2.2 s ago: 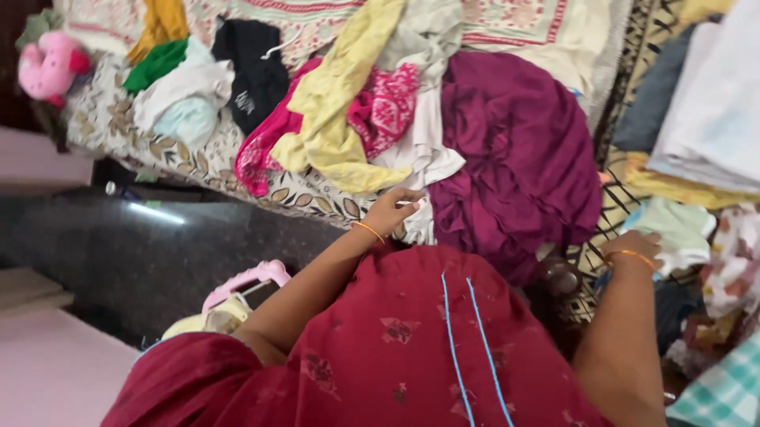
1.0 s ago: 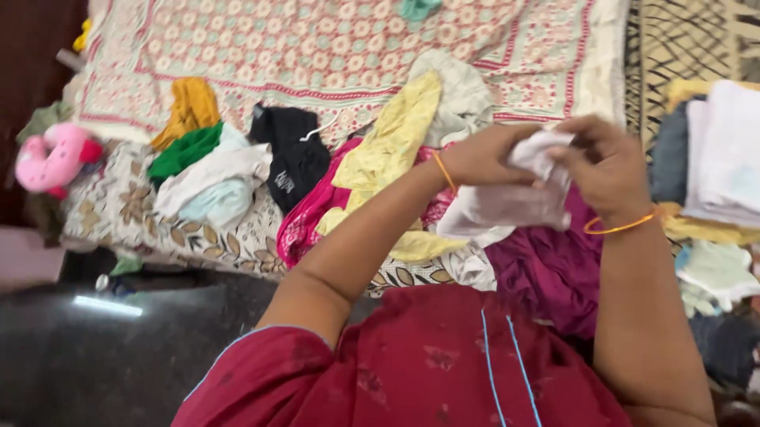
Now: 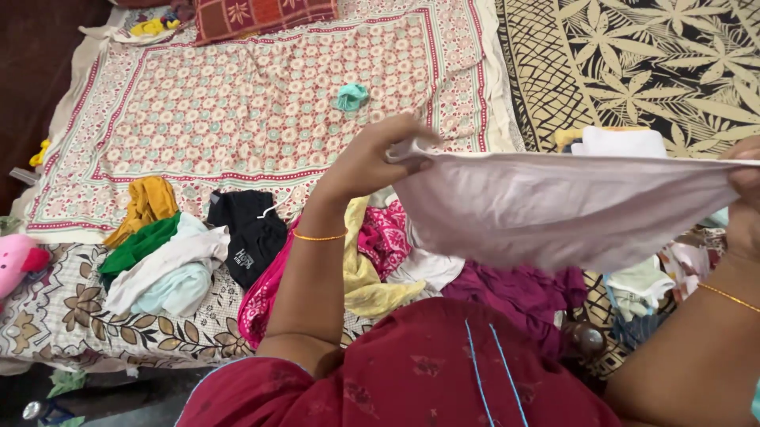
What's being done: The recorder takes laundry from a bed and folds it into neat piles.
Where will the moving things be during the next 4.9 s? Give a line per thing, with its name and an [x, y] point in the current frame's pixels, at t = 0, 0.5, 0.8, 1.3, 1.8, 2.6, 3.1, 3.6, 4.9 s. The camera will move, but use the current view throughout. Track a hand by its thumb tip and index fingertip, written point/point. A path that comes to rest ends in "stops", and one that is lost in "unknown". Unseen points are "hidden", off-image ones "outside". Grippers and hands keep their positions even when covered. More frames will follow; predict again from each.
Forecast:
pale pinkish-white garment: [552, 208] [555, 203] [497, 153] [502, 189] [459, 249] [504, 234] [538, 224] [568, 226] [628, 318]
left hand: [429, 167]/[430, 136] [426, 139]/[411, 125] [490, 122]/[478, 109] [489, 162]/[502, 123] [418, 230]/[454, 240] [483, 228]/[471, 214] [528, 244]/[558, 209] [521, 228]/[520, 180] [533, 282]/[543, 272]
right hand: [733, 180]/[741, 184] [707, 124]/[742, 119] [522, 141]/[533, 126] [550, 195]/[551, 167] [511, 254]/[499, 245] [539, 225]/[538, 213] [561, 200]/[563, 186] [553, 240]/[559, 219] [660, 340]/[693, 362]

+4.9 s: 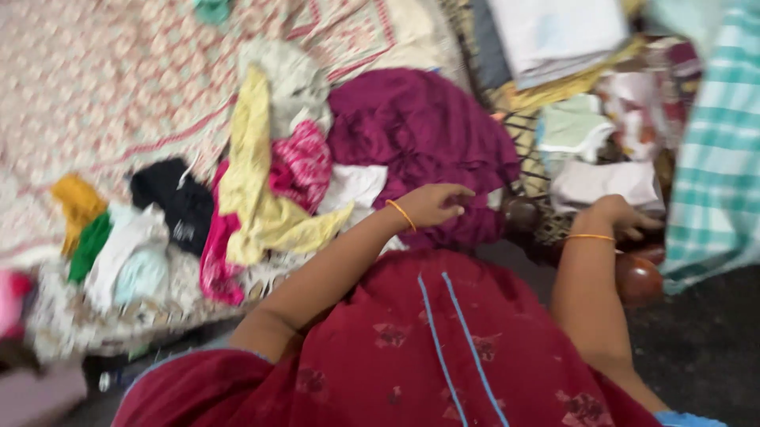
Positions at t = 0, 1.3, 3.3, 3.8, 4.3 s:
pale pinkish-white garment: [603, 185] [623, 198] stops
white camisole: [354, 196] [331, 201] [338, 200] [350, 164] [337, 146]
left hand: [462, 212]/[474, 194] [308, 216]/[301, 186] [160, 342]/[177, 318] [209, 182]/[219, 181] [290, 215]/[283, 205]
right hand: [632, 209]/[669, 221] [349, 173]/[336, 167] [591, 174]/[585, 166] [458, 67]/[457, 61] [437, 153]/[436, 146]

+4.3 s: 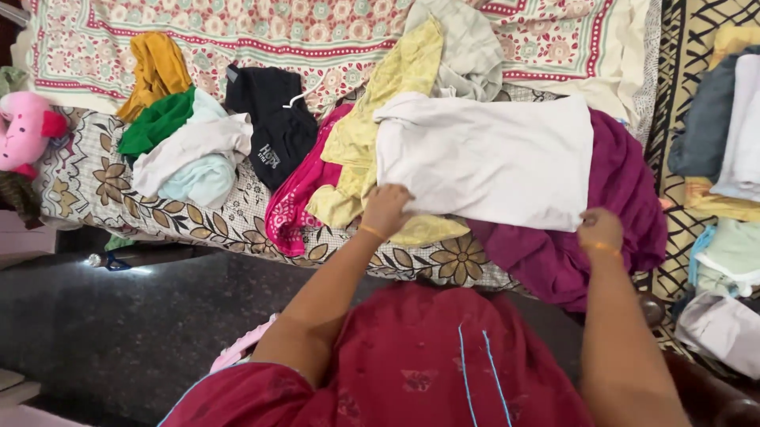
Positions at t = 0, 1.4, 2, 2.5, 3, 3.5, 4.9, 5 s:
white camisole: [487, 160] outside outside outside [673, 344] [702, 253] [591, 174] [591, 174]
pale yellow patterned cloth: [374, 119] [374, 119] [374, 119] [374, 119] [374, 119] [374, 119] [368, 196] [364, 207]
left hand: [413, 210]/[412, 197] [310, 132]/[298, 132] [518, 260]/[532, 219] [528, 184]/[545, 168] [502, 280]/[508, 272] [545, 206]/[546, 188] [379, 223]/[375, 213] [414, 232]/[413, 225]
right hand: [584, 221]/[586, 214] outside [535, 278]/[563, 240] [702, 284]/[716, 285] [628, 328]/[628, 326] [617, 239]/[615, 226] [476, 189]/[467, 190] [459, 195]/[448, 200]

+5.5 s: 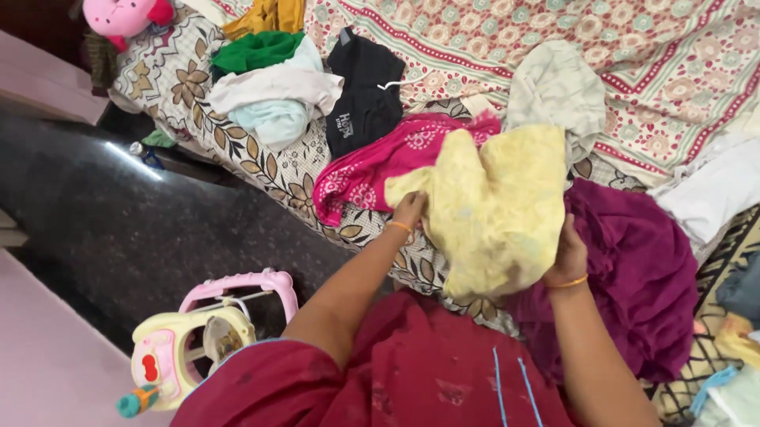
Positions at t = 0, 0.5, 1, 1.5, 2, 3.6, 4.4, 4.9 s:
pale yellow patterned cloth: [493, 208] [514, 223] [518, 213] [449, 226] [526, 198] [694, 168] [566, 201] [547, 191]
left hand: [424, 192]/[426, 196] [496, 237]/[463, 236] [460, 173]/[474, 167] [439, 176]/[464, 182] [406, 172]/[418, 150] [494, 81]/[498, 76] [477, 123]/[475, 107] [502, 214]/[512, 198]
right hand: [565, 213]/[534, 192] [588, 220]/[541, 200] [628, 202]/[562, 174] [512, 208]/[491, 193] [716, 219]/[690, 203] unknown

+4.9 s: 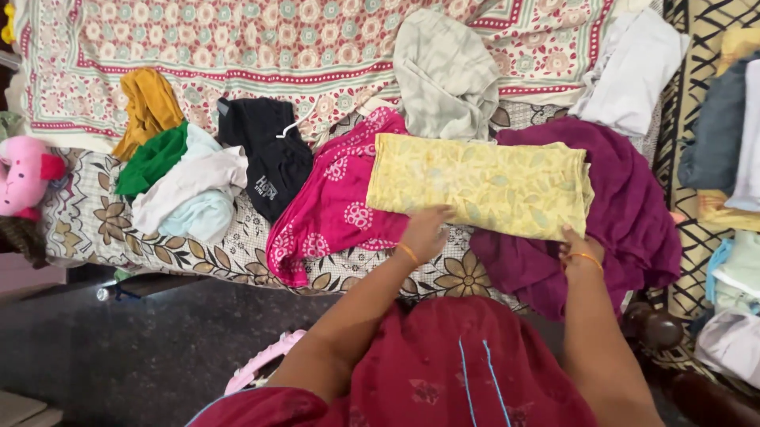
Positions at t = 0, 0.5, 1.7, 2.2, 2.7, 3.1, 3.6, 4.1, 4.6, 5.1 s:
pale yellow patterned cloth: [480, 185] [431, 174] [627, 222] outside hidden hidden hidden hidden hidden hidden
bright pink cloth with white print: [336, 196] [336, 196] [336, 196] [336, 196] [336, 196] [355, 189] [344, 193] [392, 206] [334, 253] [367, 242]
left hand: [447, 230]/[450, 210] [376, 212]/[402, 209] [491, 225]/[490, 218] [536, 219]/[536, 212] [436, 220]/[436, 213] [388, 233]/[387, 228] [339, 222]/[312, 194] [337, 255]/[328, 235] [336, 294]/[350, 267] [301, 258]/[290, 207]
right hand: [563, 226]/[568, 229] [399, 210]/[401, 194] [665, 225]/[704, 205] outside [672, 148]/[680, 136] [423, 194]/[427, 178] [466, 190]/[460, 175] [496, 234]/[500, 219] [409, 225]/[384, 219] [541, 66]/[546, 56]

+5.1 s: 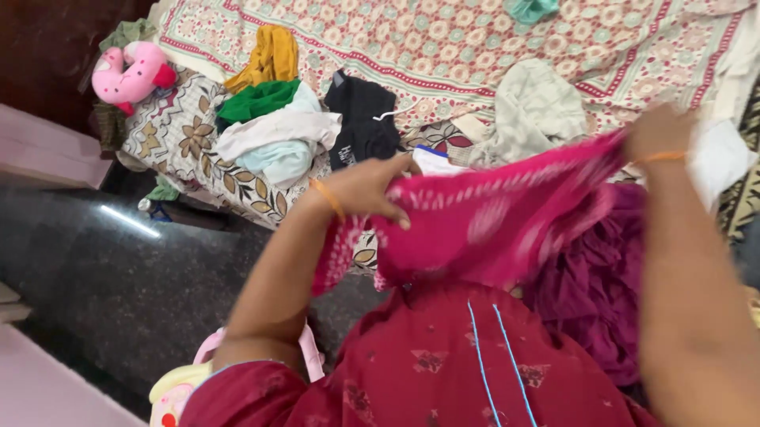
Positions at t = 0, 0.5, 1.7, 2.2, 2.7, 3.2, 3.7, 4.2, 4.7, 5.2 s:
bright pink cloth with white print: [487, 219] [716, 57] [443, 163] [404, 180] [408, 167] [464, 142] [507, 110] [645, 60] [559, 155] [550, 114]
left hand: [404, 220]/[408, 177] [396, 65]/[400, 41] [471, 264]/[463, 236] [447, 276]/[450, 274] [427, 245]/[430, 246] [333, 147]/[321, 126] [356, 64]/outside unknown
right hand: [622, 147]/[628, 141] outside [442, 216]/[450, 217] [511, 180]/[512, 175] [508, 148]/[515, 153] [572, 58]/[573, 48] unknown

